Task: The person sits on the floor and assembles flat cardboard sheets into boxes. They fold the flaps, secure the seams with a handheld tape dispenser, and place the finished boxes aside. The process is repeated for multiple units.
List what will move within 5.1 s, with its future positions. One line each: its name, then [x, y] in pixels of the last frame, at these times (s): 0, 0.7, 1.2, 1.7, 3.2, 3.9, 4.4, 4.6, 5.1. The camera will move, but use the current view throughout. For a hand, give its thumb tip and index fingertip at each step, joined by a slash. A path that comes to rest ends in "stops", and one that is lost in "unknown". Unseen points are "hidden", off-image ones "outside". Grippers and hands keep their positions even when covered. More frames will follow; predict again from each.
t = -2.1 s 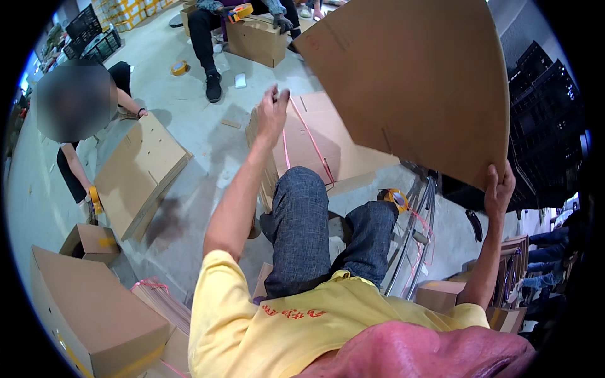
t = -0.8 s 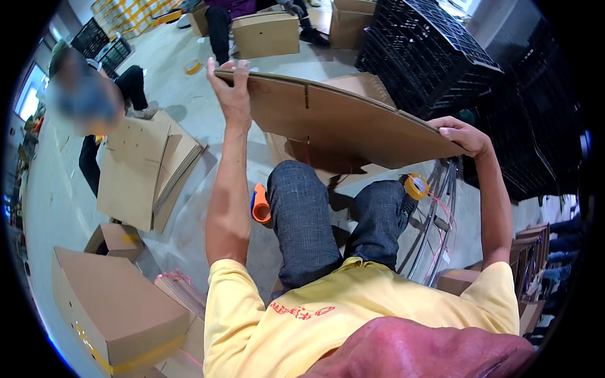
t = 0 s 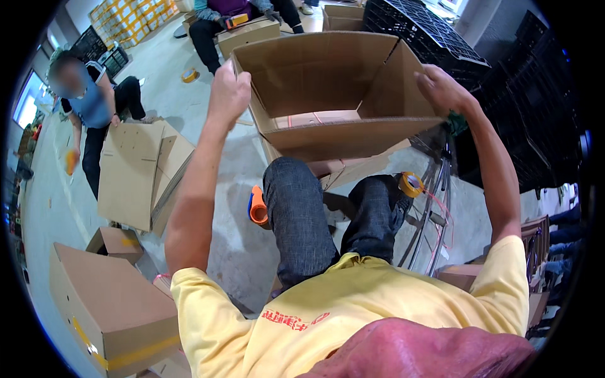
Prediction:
brown cardboard box: [336, 99] [342, 110] [333, 98] [329, 106] [338, 111] [337, 123] [332, 116] stops
orange and blue tape dispenser: [257, 207] [257, 207] [257, 207] [257, 207] [257, 207] [257, 207] [257, 211] [240, 195] [278, 71]
left hand: [246, 73]/[244, 69] [317, 100]/[311, 103] [294, 90]/[283, 93] [287, 96]/[280, 82] [359, 101]/[361, 80] [255, 100]/[249, 92] [251, 213]/[248, 206] [238, 201]/[237, 196] [271, 82]/[260, 75]
right hand: [416, 78]/[418, 82] [372, 96]/[370, 96] [405, 67]/[393, 68] [384, 101]/[382, 96] [388, 105]/[396, 94] [401, 94]/[396, 106] [397, 92]/[398, 101] [394, 92]/[389, 100] [386, 90]/[379, 93]

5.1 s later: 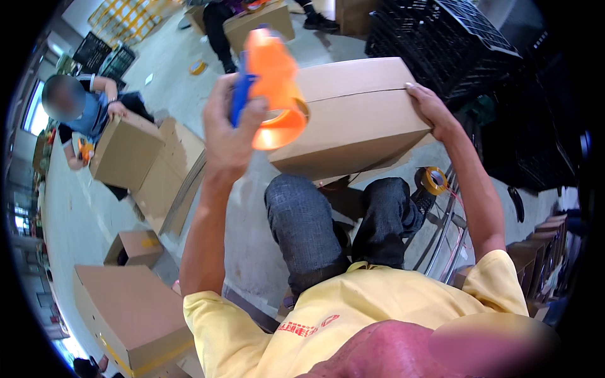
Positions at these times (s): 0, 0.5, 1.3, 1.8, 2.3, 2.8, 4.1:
brown cardboard box: [350, 118] [349, 121] [341, 123] stops
orange and blue tape dispenser: [269, 90] [383, 74] [393, 71] [387, 71] [385, 70] [382, 68] [402, 82]
left hand: [264, 101]/[253, 88] [372, 87]/[356, 60] [376, 80]/[349, 55] [367, 75]/[343, 57] [374, 77]/[349, 58] [379, 81]/[354, 58] [387, 85]/[398, 59]
right hand: [409, 85]/[401, 88] [398, 87]/[390, 89] [390, 86]/[384, 85] [406, 60]/[394, 63] [400, 55]/[386, 64] [401, 44]/[382, 58] [443, 70]/[438, 81]

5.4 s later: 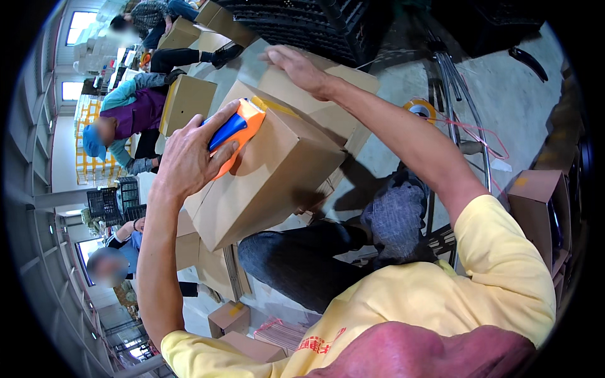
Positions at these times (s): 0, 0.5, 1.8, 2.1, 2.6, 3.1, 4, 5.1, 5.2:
brown cardboard box: [265, 170] [259, 169] [262, 154] [267, 148] [277, 143] [284, 139] [305, 150] [274, 172] [303, 144]
orange and blue tape dispenser: [234, 134] [232, 138] [182, 229] [199, 222] [235, 206] [241, 214] [289, 215] [294, 250] [294, 250]
left hand: [235, 145]/[233, 102] [244, 134]/[239, 99] [189, 227]/[188, 196] [222, 222]/[200, 198] [257, 205]/[230, 189] [263, 215]/[236, 196] [296, 217]/[290, 210] [236, 199]/[236, 188] [221, 207]/[217, 189]
right hand: [270, 66]/[265, 63] [277, 121]/[278, 91] [269, 94]/[276, 85] [272, 83]/[276, 75] [299, 52]/[302, 51] [310, 44]/[308, 48] [320, 47]/[317, 53] stops

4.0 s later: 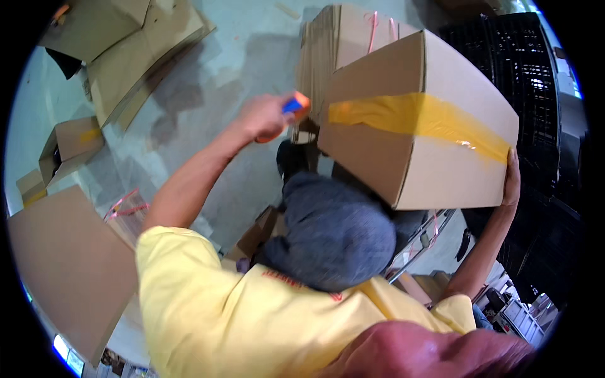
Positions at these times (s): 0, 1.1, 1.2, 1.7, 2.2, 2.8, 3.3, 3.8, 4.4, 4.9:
brown cardboard box: [421, 128] [427, 125] [431, 128] [434, 138] [445, 147] [539, 220] [481, 156] [522, 314] hidden hidden
orange and blue tape dispenser: [291, 109] [243, 139] stops
left hand: [292, 117]/[289, 101] [345, 53]/[349, 40] [387, 61]/[392, 36] [325, 92]/[328, 94] [378, 106]/[370, 94] [512, 253]/[530, 234] [508, 211]/[518, 194] [506, 157]/[505, 137] [427, 46]/[425, 42] [317, 106]/[302, 84]
right hand: [509, 154]/[500, 139] [512, 159]/[503, 143] [513, 159]/[503, 144] [512, 168]/[500, 154] [500, 177]/[486, 170] [543, 234]/[560, 222] [445, 204]/[452, 193] [466, 347]/[474, 347] [466, 272]/[470, 274] [444, 162]/[455, 162]

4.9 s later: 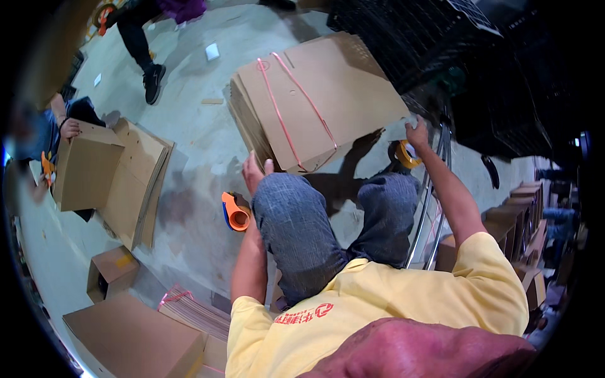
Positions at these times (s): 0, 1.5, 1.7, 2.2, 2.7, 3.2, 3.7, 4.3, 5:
pink plastic strap: [295, 106] [295, 106] [295, 106] [291, 107] [283, 112] [275, 107] [265, 120] [264, 127] [256, 121]
left hand: [269, 161]/[251, 154] [326, 139]/[330, 126] [326, 137]/[329, 131] [332, 140]/[331, 140] [318, 174]/[323, 166] [298, 177]/[298, 170] [258, 121]/[262, 121] [239, 91]/[243, 87] [282, 184]/[284, 175]
right hand: [405, 122]/[416, 115] [419, 100]/[421, 108] [413, 104]/[424, 95] [343, 150]/[340, 129] [345, 149]/[342, 130] [345, 150]/[343, 131] [344, 151]/[343, 132] [346, 160]/[344, 133] [368, 144]/[357, 125]

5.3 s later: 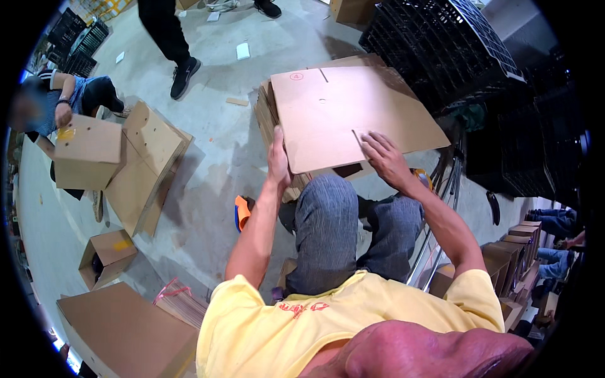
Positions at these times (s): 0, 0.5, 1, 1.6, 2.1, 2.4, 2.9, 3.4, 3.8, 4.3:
brown cardboard box: [352, 115] [349, 99] [346, 117] [368, 122] [349, 121] [377, 97] [347, 94] [346, 95] [378, 88] [366, 111]
pink plastic strap: [286, 133] [297, 141] [312, 155] [312, 155] [312, 155] [312, 155] hidden hidden hidden hidden
left hand: [290, 132]/[297, 127] [267, 151]/[268, 133] [231, 93]/[207, 84] [254, 55]/[212, 52] [256, 88]/[217, 82] [261, 61]/[255, 54] [312, 55]/[300, 58] [342, 73]/[326, 66] [351, 68]/[292, 42] [336, 114]/[308, 68]
right hand: [370, 160]/[364, 143] [446, 101]/[473, 85] [460, 140]/[470, 133] [465, 164]/[448, 156] [454, 161]/[455, 158] [473, 110]/[470, 109] [409, 87]/[412, 81] [415, 96]/[400, 89] [446, 86]/[435, 77] [430, 118]/[427, 104]

